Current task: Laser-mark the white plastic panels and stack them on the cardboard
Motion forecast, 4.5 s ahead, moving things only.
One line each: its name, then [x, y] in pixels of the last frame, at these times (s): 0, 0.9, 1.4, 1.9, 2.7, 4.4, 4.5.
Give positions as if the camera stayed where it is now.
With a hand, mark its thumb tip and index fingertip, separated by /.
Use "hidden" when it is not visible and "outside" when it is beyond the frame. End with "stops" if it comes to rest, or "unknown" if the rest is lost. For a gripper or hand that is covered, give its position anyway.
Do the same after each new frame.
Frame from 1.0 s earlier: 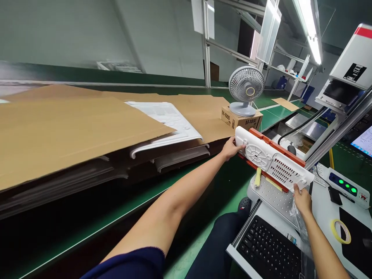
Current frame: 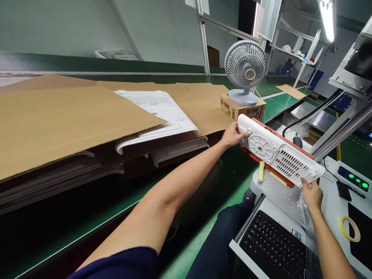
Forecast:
clear plastic bag: [306, 217] [310, 224] [308, 231] outside outside outside outside
right hand: [302, 177]/[304, 179] [302, 176]/[305, 178] [301, 177]/[305, 178] [325, 203]/[325, 204] outside outside outside

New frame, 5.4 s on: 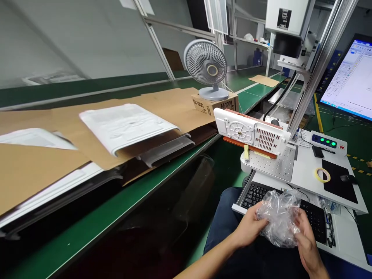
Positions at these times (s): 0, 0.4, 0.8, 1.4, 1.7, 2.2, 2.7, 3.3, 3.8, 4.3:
clear plastic bag: [279, 218] [274, 225] [274, 215] [290, 182] [284, 176] [279, 155] [277, 155] stops
left hand: [272, 222]/[275, 213] [275, 230]/[279, 223] [265, 218]/[267, 201] [220, 158]/[222, 162] [224, 147]/[220, 146] unknown
right hand: [293, 223]/[293, 205] [269, 231]/[278, 204] [276, 209]/[280, 202] [289, 178]/[295, 173] [283, 170]/[290, 166] [280, 152]/[288, 147] unknown

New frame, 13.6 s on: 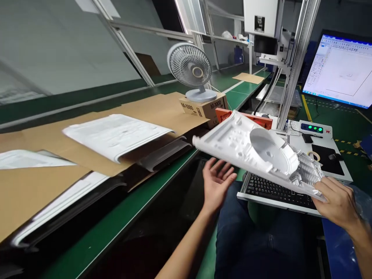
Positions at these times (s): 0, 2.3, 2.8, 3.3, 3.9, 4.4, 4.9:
white vented plastic panel: [264, 155] [255, 183] [249, 174] [238, 133] [242, 124] stops
clear plastic bag: [349, 229] hidden hidden [289, 185] [279, 165] [279, 163] [294, 189]
left hand: [236, 175]/[215, 160] [205, 180]/[201, 176] [199, 174]/[196, 170] [209, 133]/[200, 129] [217, 122]/[210, 119] [217, 123]/[209, 119] unknown
right hand: [318, 188]/[319, 197] [301, 190]/[295, 178] [291, 178]/[286, 167] [271, 143]/[276, 143] [266, 135]/[271, 136] [266, 134]/[271, 135] [269, 138]/[274, 136]

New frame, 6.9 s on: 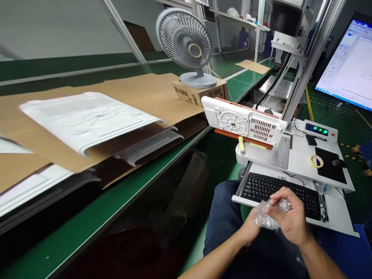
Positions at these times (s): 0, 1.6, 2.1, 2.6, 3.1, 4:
clear plastic bag: [270, 215] [276, 225] [264, 203] [269, 200] [275, 204] [275, 219]
left hand: [273, 212]/[275, 205] [274, 213]/[267, 202] [251, 192]/[242, 180] [248, 184]/[249, 174] [265, 198]/[265, 184] [275, 218]/[272, 193]

